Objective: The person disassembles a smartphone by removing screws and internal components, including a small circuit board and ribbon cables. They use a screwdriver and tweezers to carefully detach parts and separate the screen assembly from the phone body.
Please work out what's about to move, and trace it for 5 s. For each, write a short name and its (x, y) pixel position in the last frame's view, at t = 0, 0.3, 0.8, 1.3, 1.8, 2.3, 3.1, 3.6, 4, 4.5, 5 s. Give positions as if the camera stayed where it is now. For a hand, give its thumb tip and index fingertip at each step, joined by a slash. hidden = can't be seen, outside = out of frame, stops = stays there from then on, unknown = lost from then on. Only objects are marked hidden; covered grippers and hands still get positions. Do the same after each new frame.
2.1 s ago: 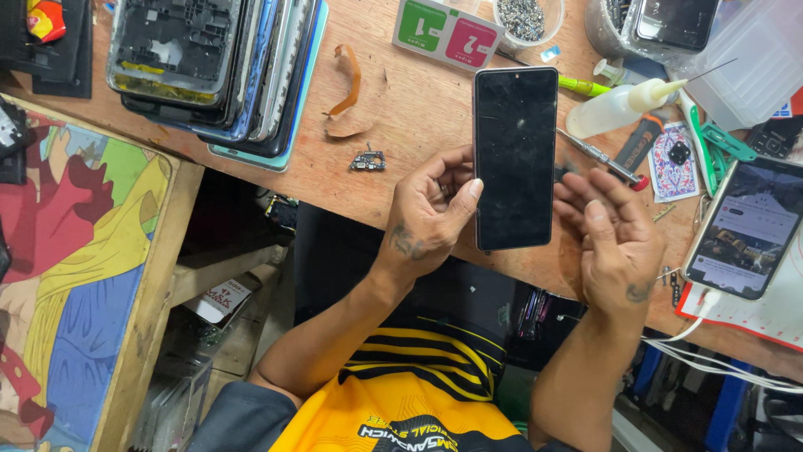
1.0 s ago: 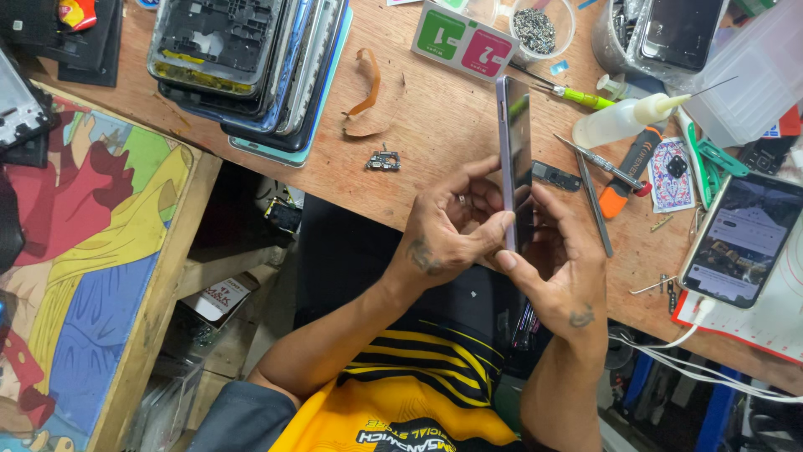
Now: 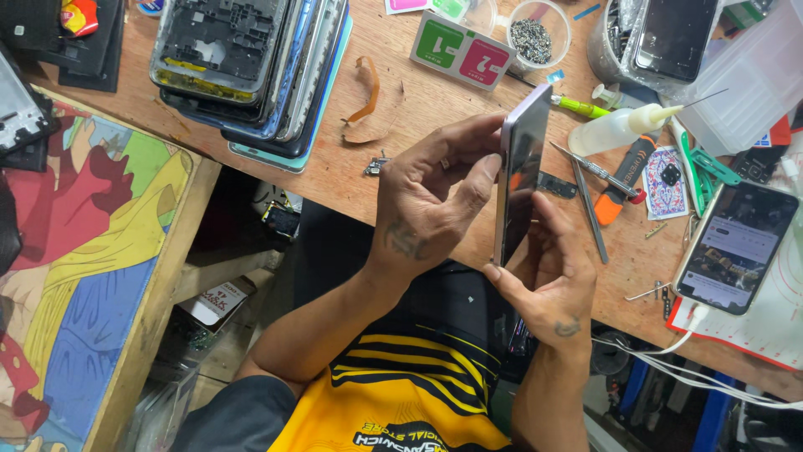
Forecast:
purple smartphone frame: (518, 176) (526, 177) (540, 180) (553, 218) (549, 218) (548, 183) (513, 206) (502, 196) (494, 190) (501, 190) (512, 200)
copper-backed phone screen assembly: (524, 176) (531, 177) hidden hidden hidden (553, 183) (524, 207) (542, 203) (602, 196) (580, 191) (530, 200)
left hand: (493, 165)/(499, 123) (498, 176)/(504, 131) (518, 206)/(514, 155) (508, 197)/(503, 150) (504, 194)/(500, 165) (522, 185)/(524, 134) (467, 245)/(508, 135) (488, 212)/(509, 140) (508, 257)/(489, 126) (503, 252)/(501, 143) (510, 257)/(511, 147)
right hand: (485, 268)/(536, 194) (490, 259)/(546, 192) (478, 260)/(549, 186) (574, 298)/(545, 270) (582, 288)/(531, 224) (500, 254)/(568, 190) (520, 255)/(570, 179) (502, 259)/(554, 182) (519, 254)/(566, 184) (522, 259)/(543, 198) (501, 291)/(524, 189)

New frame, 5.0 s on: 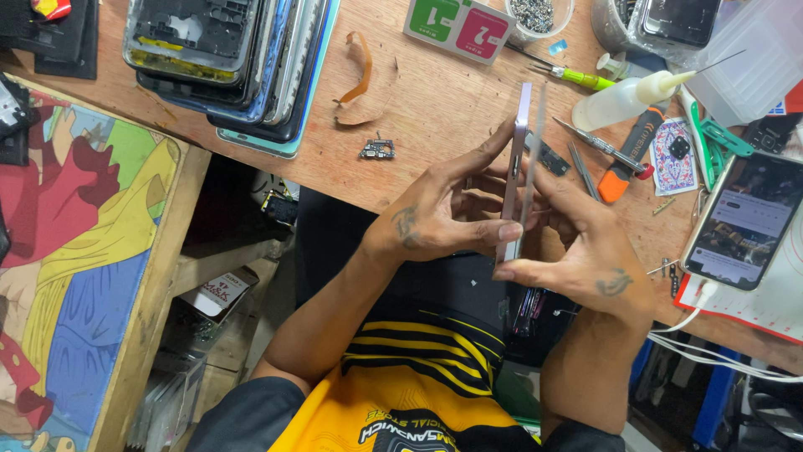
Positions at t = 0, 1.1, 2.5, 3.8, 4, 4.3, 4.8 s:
purple smartphone frame: (513, 176) (517, 176) (485, 163) (466, 151) (470, 154) (463, 147) (462, 148)
copper-backed phone screen assembly: (532, 176) (538, 173) (603, 151) (549, 204) (551, 203) stops
left hand: (511, 236)/(511, 120) (511, 230)/(513, 121) (472, 181)/(502, 183) (460, 171)/(491, 161) (457, 173)/(486, 153) (453, 173)/(497, 150) (452, 174)/(501, 148)
right hand: (502, 271)/(526, 165) (520, 270)/(507, 196) (661, 249)/(596, 199) (582, 249)/(523, 184) (552, 248)/(528, 195) (528, 243)/(527, 195) (538, 229)/(532, 189)

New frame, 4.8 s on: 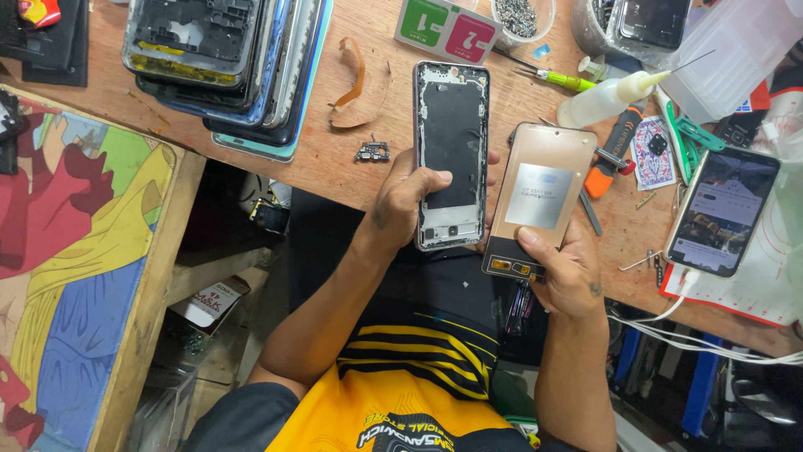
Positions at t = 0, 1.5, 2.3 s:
copper-backed phone screen assembly: (540, 201) (540, 217) (555, 208)
left hand: (442, 181)/(488, 155) (462, 159)/(468, 126) (456, 160)/(458, 131)
right hand: (526, 231)/(519, 194) (559, 229)/(578, 185) (583, 182)/(588, 159)

